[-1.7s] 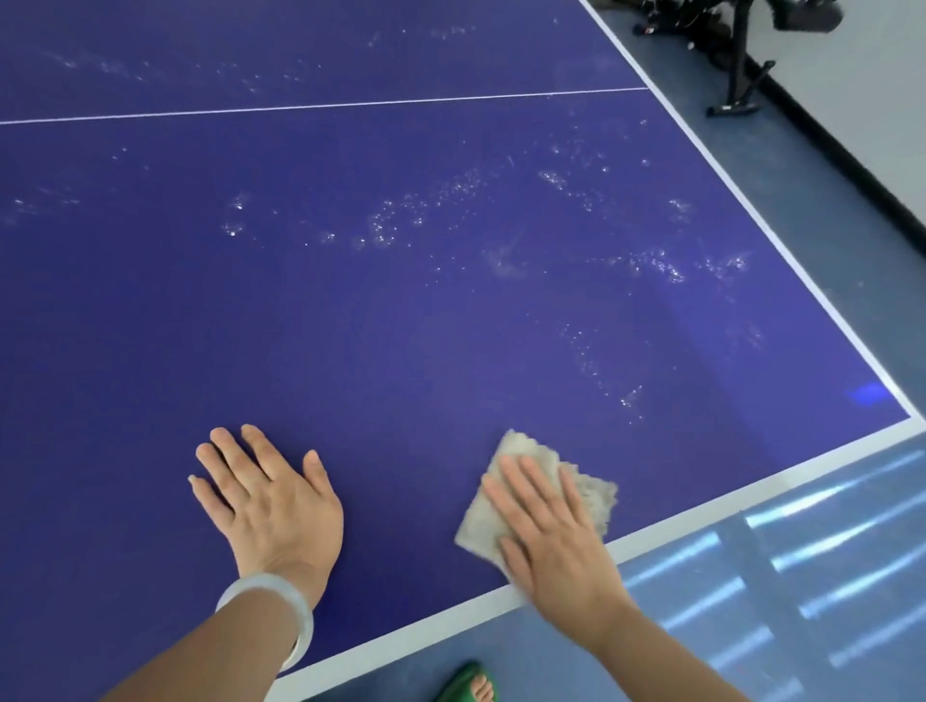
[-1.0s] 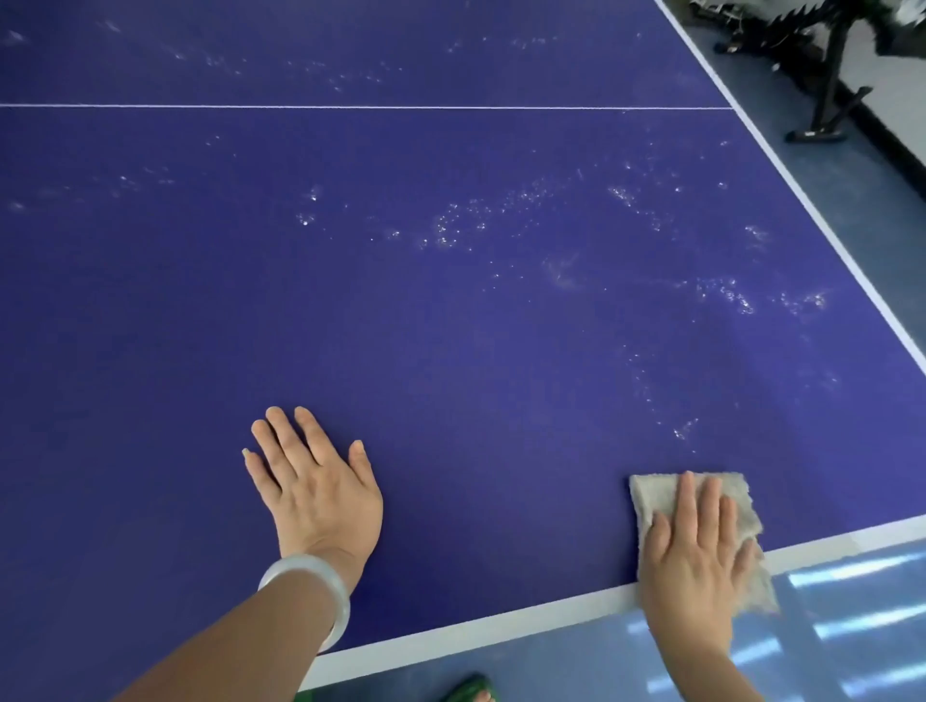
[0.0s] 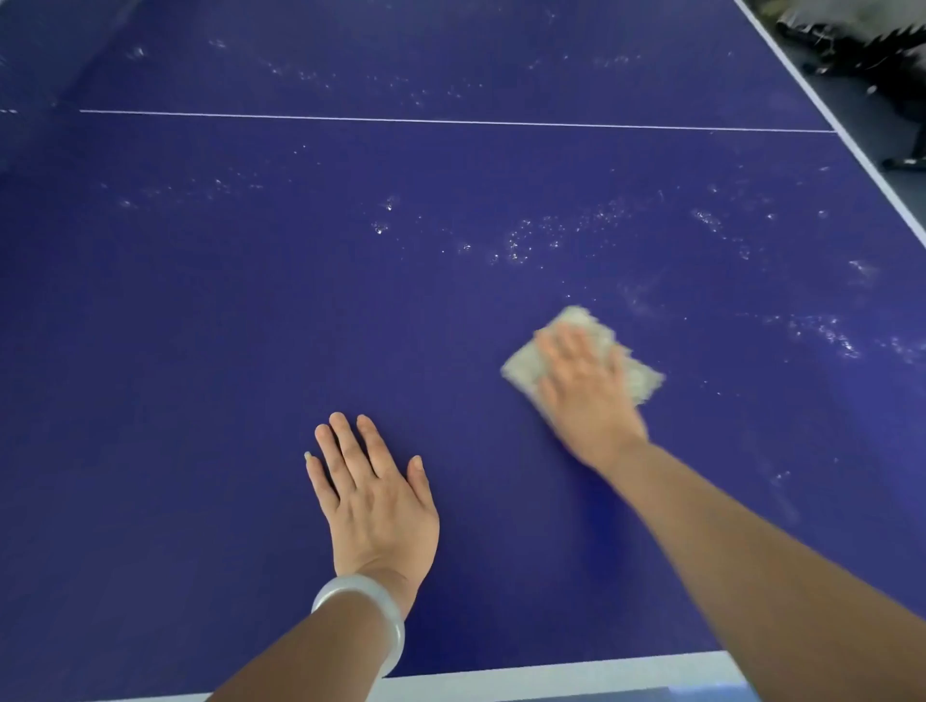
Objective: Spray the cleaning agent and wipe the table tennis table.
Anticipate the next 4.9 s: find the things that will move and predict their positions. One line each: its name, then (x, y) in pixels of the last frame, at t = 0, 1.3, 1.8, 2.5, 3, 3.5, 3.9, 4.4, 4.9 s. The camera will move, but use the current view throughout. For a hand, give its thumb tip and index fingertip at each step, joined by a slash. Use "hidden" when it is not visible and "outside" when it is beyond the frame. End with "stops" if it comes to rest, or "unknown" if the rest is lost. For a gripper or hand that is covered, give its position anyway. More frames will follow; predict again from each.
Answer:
gray cleaning cloth: (582, 373) (765, 600) (768, 584) (912, 565) (859, 572) (767, 497) outside outside outside
left hand: (409, 458)/(356, 424) (410, 462)/(356, 423) (621, 442)/(564, 393) (616, 448)/(558, 401) (617, 450)/(558, 403) (618, 448)/(555, 409) (645, 457)/(606, 414) (736, 429)/(680, 406) (736, 426)/(679, 404)
right hand: (560, 379)/(553, 344) (723, 588)/(732, 538) (726, 591)/(725, 528) (869, 559)/(872, 504) (817, 583)/(808, 518) (732, 510)/(725, 452) outside outside outside

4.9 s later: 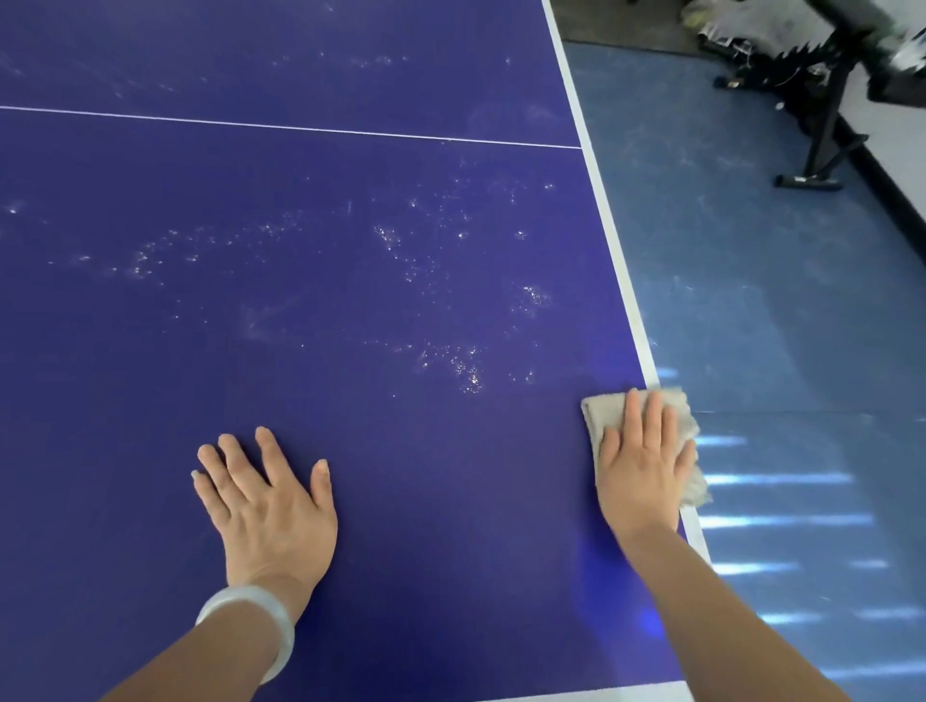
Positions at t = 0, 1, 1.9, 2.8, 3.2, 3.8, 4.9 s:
gray cleaning cloth: (644, 449) (648, 479) (693, 601) (557, 359) (593, 320) (552, 395) (460, 442)
right hand: (621, 432)/(640, 400) (628, 492)/(627, 448) (680, 595)/(701, 549) (528, 346)/(551, 313) (565, 303)/(591, 277) (519, 386)/(542, 358) (425, 457)/(439, 408)

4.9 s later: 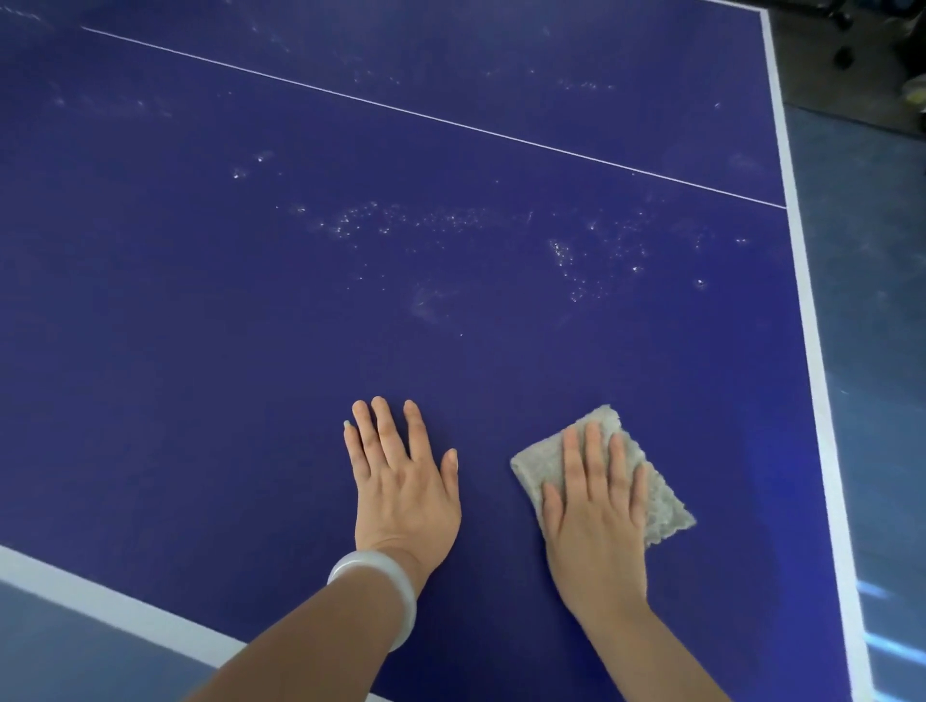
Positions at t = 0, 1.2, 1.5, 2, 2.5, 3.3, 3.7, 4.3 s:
gray cleaning cloth: (599, 481) (420, 335) (580, 295) (636, 334) (646, 341) (775, 299) (627, 263) (617, 221)
left hand: (446, 449)/(402, 410) (341, 354)/(303, 327) (340, 357)/(305, 334) (340, 357)/(304, 332) (537, 303)/(505, 266) (557, 307)/(507, 288) (560, 297)/(508, 287) (552, 306)/(506, 291)
right hand: (559, 483)/(581, 438) (386, 345)/(393, 303) (551, 278)/(575, 255) (608, 324)/(628, 295) (619, 346)/(620, 311) (757, 296)/(770, 269) (601, 267)/(601, 234) (590, 218)/(590, 191)

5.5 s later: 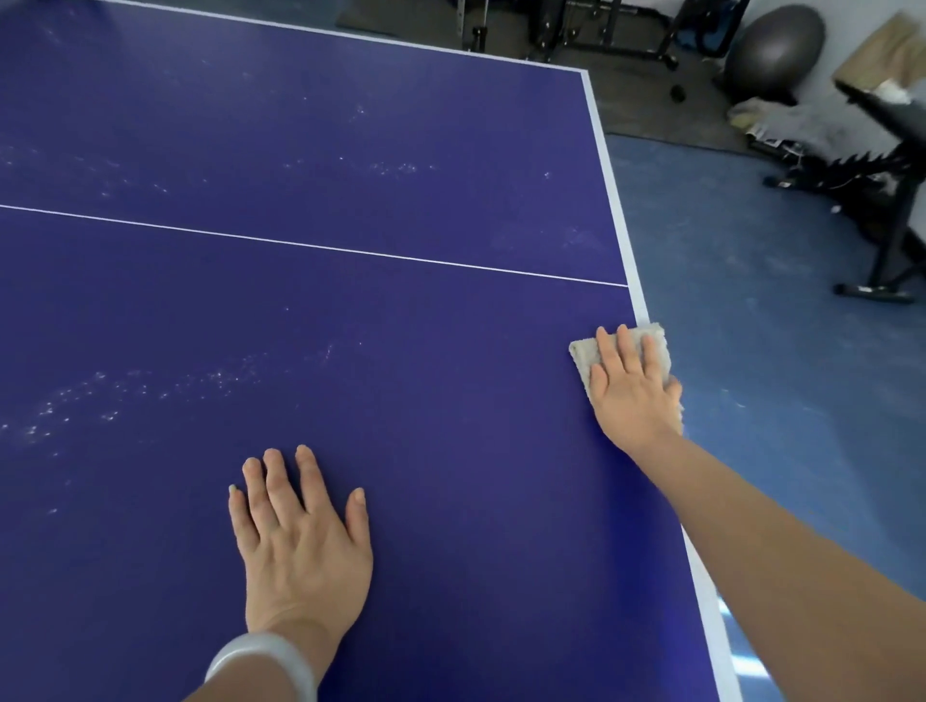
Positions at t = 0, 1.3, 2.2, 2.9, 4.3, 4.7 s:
gray cleaning cloth: (627, 375) (616, 317) (497, 472) (635, 452) (416, 524) (465, 418)
left hand: (355, 497)/(295, 466) (355, 497)/(294, 461) (352, 494)/(292, 456) (354, 494)/(293, 453) (35, 569)/outside outside
right hand: (603, 366)/(606, 330) (597, 314)/(612, 286) (458, 493)/(456, 438) (610, 456)/(616, 413) (364, 510)/(408, 453) (428, 413)/(447, 369)

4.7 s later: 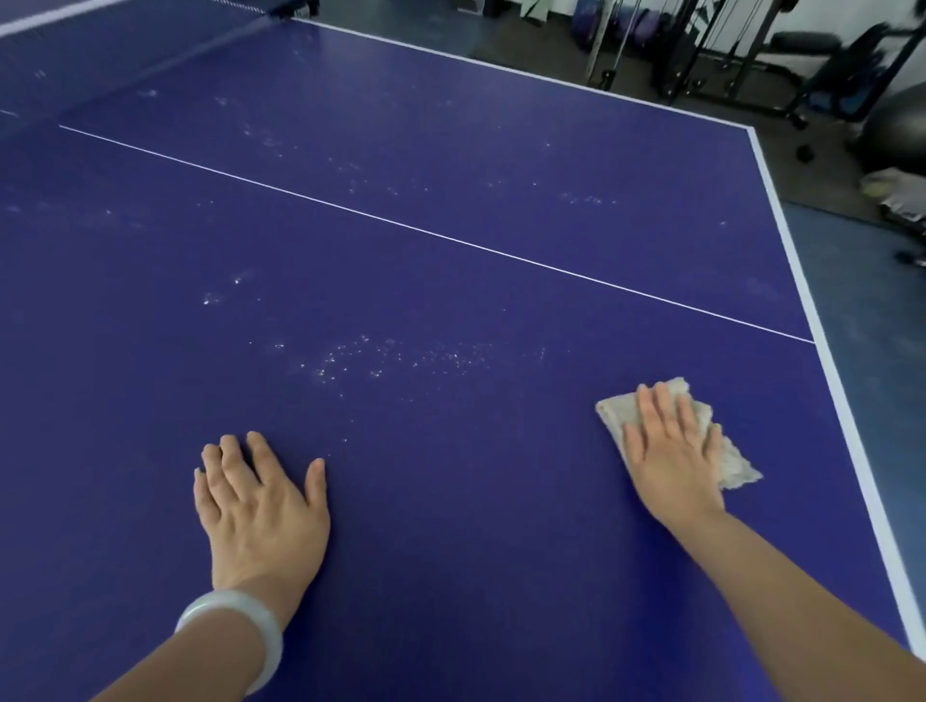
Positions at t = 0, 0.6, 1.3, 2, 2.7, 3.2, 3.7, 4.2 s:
gray cleaning cloth: (671, 436) (620, 363) (615, 376) (474, 430) (349, 468) (336, 387) (358, 383) (353, 454)
left hand: (312, 466)/(243, 444) (313, 459)/(244, 436) (306, 457)/(246, 437) (292, 472)/(250, 432) (181, 400)/(120, 377) stops
right hand: (638, 425)/(650, 388) (587, 350)/(600, 324) (579, 353)/(603, 331) (434, 422)/(463, 381) (291, 486)/(331, 430) (287, 403)/(308, 357) (317, 400)/(331, 355) (306, 482)/(321, 425)

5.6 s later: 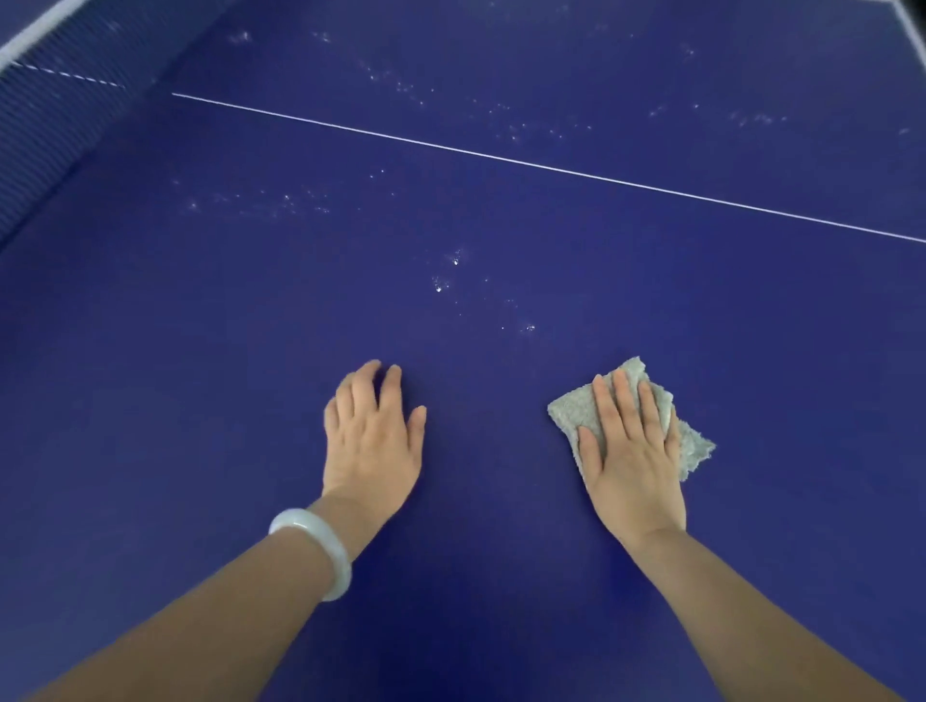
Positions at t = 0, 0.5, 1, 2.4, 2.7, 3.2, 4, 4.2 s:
gray cleaning cloth: (628, 424) (551, 524) (537, 448) (510, 428) (341, 524) (395, 449) (681, 354) (541, 316)
left hand: (413, 409)/(385, 372) (343, 375)/(314, 335) (343, 374)/(315, 335) (314, 350)/(292, 317) (292, 336)/(265, 299) (286, 335)/(264, 299) (294, 336)/(264, 304) (294, 337)/(264, 305)
right hand: (591, 426)/(607, 381) (504, 505)/(549, 462) (497, 434)/(535, 397) (468, 414)/(504, 375) (268, 557)/(296, 482) (349, 463)/(371, 410) (648, 328)/(679, 306) (519, 305)/(541, 268)

